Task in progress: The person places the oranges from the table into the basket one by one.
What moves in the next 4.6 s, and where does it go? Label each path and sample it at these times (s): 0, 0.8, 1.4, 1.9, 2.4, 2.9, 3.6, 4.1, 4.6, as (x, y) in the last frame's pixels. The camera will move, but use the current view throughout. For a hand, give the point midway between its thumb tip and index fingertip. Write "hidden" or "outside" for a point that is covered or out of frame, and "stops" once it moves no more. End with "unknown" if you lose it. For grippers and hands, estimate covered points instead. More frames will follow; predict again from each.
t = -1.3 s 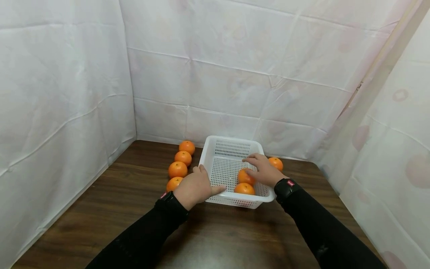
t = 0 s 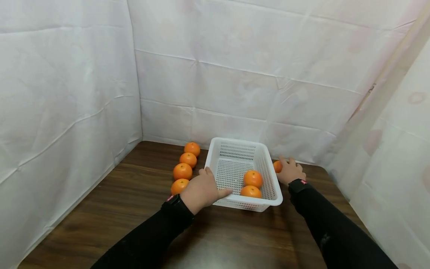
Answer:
orange: (280, 167) (280, 171) (281, 182) (283, 190) (286, 199) (287, 203) (288, 204) (291, 207) (293, 207)
right hand: (274, 164) (276, 171) (272, 186) (273, 193) (274, 199) (276, 204) (276, 205) stops

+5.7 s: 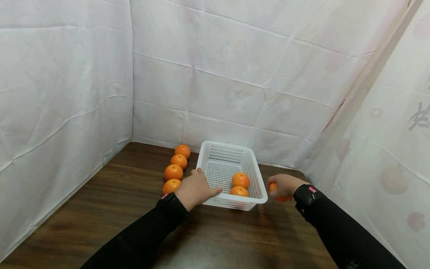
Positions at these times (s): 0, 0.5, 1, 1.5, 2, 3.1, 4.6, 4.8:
orange: (278, 192) (277, 186) (272, 182) (254, 179) (237, 179) (226, 184) hidden hidden
right hand: (270, 194) (269, 189) (263, 185) (245, 183) (230, 185) (217, 189) (213, 191) (212, 191)

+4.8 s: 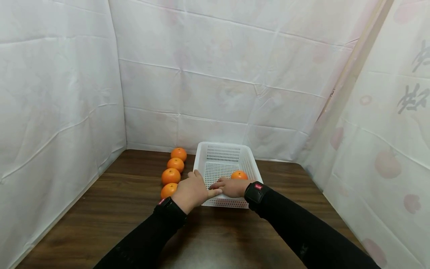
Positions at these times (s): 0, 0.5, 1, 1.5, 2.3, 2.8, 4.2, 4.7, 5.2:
right hand: (210, 191) (210, 189) (212, 185) (228, 171) (252, 175) (252, 178) (251, 181) stops

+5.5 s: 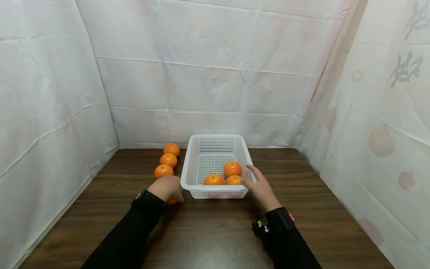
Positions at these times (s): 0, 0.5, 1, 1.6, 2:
orange: (171, 197) (173, 194) (175, 192) (171, 185) (174, 169)
left hand: (177, 199) (178, 199) (179, 198) (172, 191) (174, 174)

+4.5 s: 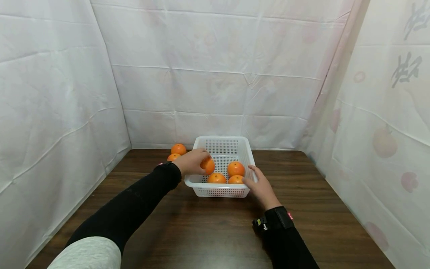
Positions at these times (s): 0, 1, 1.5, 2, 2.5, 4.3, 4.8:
orange: (208, 166) (218, 170) stops
left hand: (207, 166) (212, 171) (212, 171) (209, 167) (196, 162) (177, 178) (176, 177)

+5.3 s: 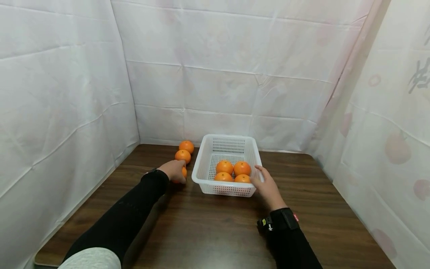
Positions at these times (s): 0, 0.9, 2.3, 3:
orange: (181, 173) (182, 174) (189, 153) hidden
left hand: (183, 176) (183, 176) (191, 156) unknown

